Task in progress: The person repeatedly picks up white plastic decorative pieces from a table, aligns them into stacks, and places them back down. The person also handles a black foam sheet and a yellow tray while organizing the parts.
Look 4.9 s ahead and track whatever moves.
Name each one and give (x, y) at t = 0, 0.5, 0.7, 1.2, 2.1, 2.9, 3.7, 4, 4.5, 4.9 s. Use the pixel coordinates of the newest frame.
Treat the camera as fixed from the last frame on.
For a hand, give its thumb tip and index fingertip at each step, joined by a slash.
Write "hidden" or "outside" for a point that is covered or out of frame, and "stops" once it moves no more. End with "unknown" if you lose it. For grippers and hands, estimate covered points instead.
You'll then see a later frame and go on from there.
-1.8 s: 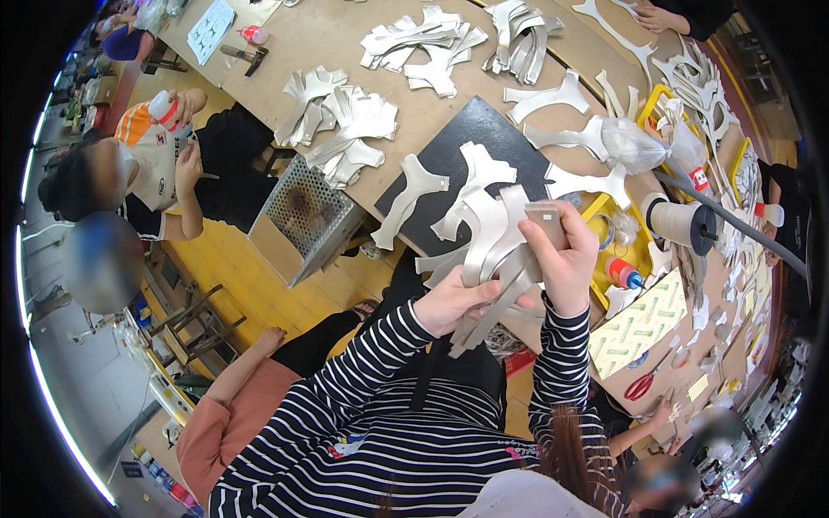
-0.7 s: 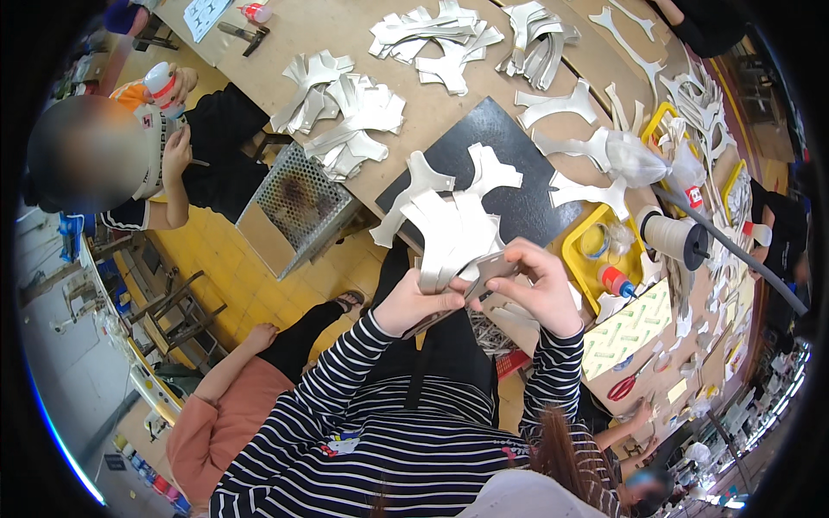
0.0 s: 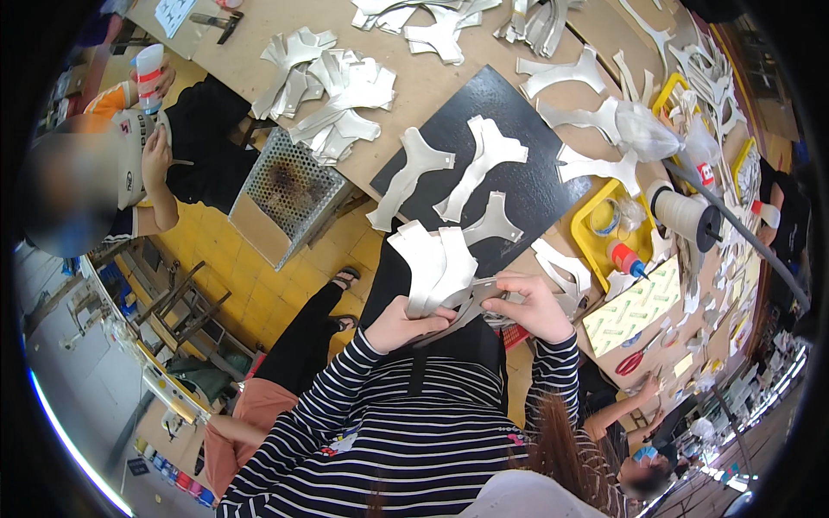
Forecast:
bunch of white Y-shaped pieces: (434, 264) (434, 260) (411, 245) (419, 244) (433, 231) (443, 230) (422, 234) (426, 230) (436, 264) (446, 264)
white Y-shaped piece with brown backing: (474, 300) (486, 296) (630, 234) (629, 223) (561, 72) (575, 61) (489, 82) (499, 75) stops
thin stack of white Y-shaped pieces: (566, 74) (566, 74) (566, 74) (566, 74) (556, 76) (570, 65) (485, 85) (495, 77) stops
left hand: (446, 323)/(453, 316) (442, 314)/(452, 305) (430, 289)/(443, 284) (439, 289)/(450, 281) (456, 277)/(466, 270) (468, 276)/(479, 266) (449, 272)/(459, 263) (452, 276)/(455, 276) (445, 302)/(448, 298) (445, 294)/(450, 305)
right hand: (488, 307)/(487, 296) (512, 294)/(507, 285) (621, 243)/(621, 241) (634, 237)/(635, 233) (578, 70)/(585, 60) (584, 71)/(586, 59) (521, 82)/(542, 60) (523, 190)/(509, 177) (473, 289)/(475, 283) (480, 315)/(480, 312)

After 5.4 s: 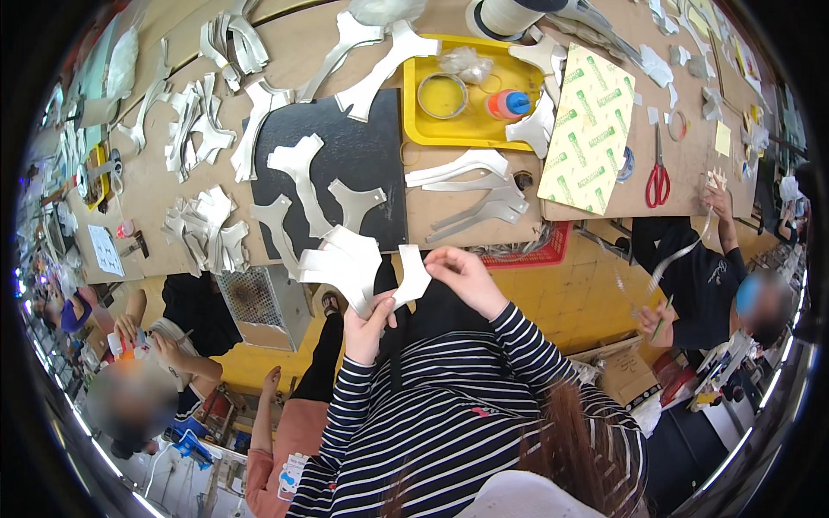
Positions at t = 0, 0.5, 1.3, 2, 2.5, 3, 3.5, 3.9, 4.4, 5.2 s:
bunch of white Y-shaped pieces: (350, 267) (328, 268) (327, 267) (328, 263) (317, 268) (322, 260) (301, 250) (318, 237) (309, 244) (394, 247)
long grey Y-shaped piece: (494, 207) (494, 207) (485, 211) (485, 204) (475, 191) (417, 269) (370, 213) (382, 238) (374, 211) (367, 204)
left hand: (389, 299)/(394, 293) (370, 294)/(374, 287) (370, 294)/(375, 289) (371, 292)/(376, 285) (359, 291)/(365, 283) (362, 284)/(365, 272) (334, 264)/(336, 251) (354, 257)/(357, 244) (341, 268)/(348, 260) (403, 272)/(408, 274)
right hand: (432, 266)/(431, 262) (517, 213)/(533, 211) (504, 175)/(518, 161) (498, 222)/(505, 213) (496, 171)/(509, 170) (433, 249)/(435, 239) (376, 196)/(379, 195) (379, 212)/(380, 212) (377, 193)/(374, 178) (447, 257)/(446, 246)

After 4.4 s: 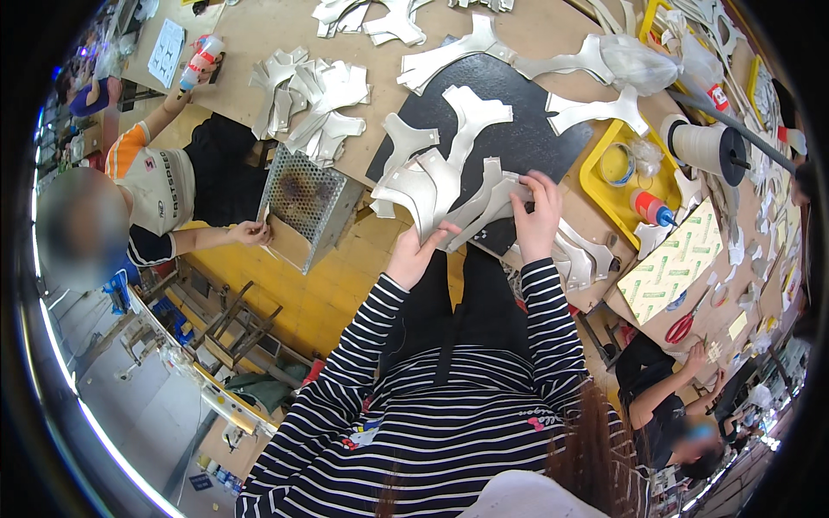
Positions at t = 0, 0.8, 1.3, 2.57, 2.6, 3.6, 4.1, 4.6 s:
bunch of white Y-shaped pieces: (424, 190) (502, 249) (502, 237) (449, 240) (444, 238) (356, 197) (454, 180) (489, 229)
long silvery Y-shaped piece: (573, 260) (573, 260) (573, 260) (503, 262) (498, 260) (545, 162) (610, 108) (620, 108)
left hand: (441, 235)/(451, 231) (496, 276)/(495, 279) (502, 277)/(503, 272) (469, 279)/(476, 270) (464, 278)/(470, 269) (396, 214)/(407, 211) (462, 210)/(474, 219) (493, 262)/(498, 255)
right hand: (518, 194)/(525, 181) (539, 287)/(540, 276) (551, 294)/(551, 288) (528, 263)/(522, 247) (524, 261)/(516, 243) (568, 172)/(562, 144) (628, 129)/(639, 103) (518, 262)/(520, 253)

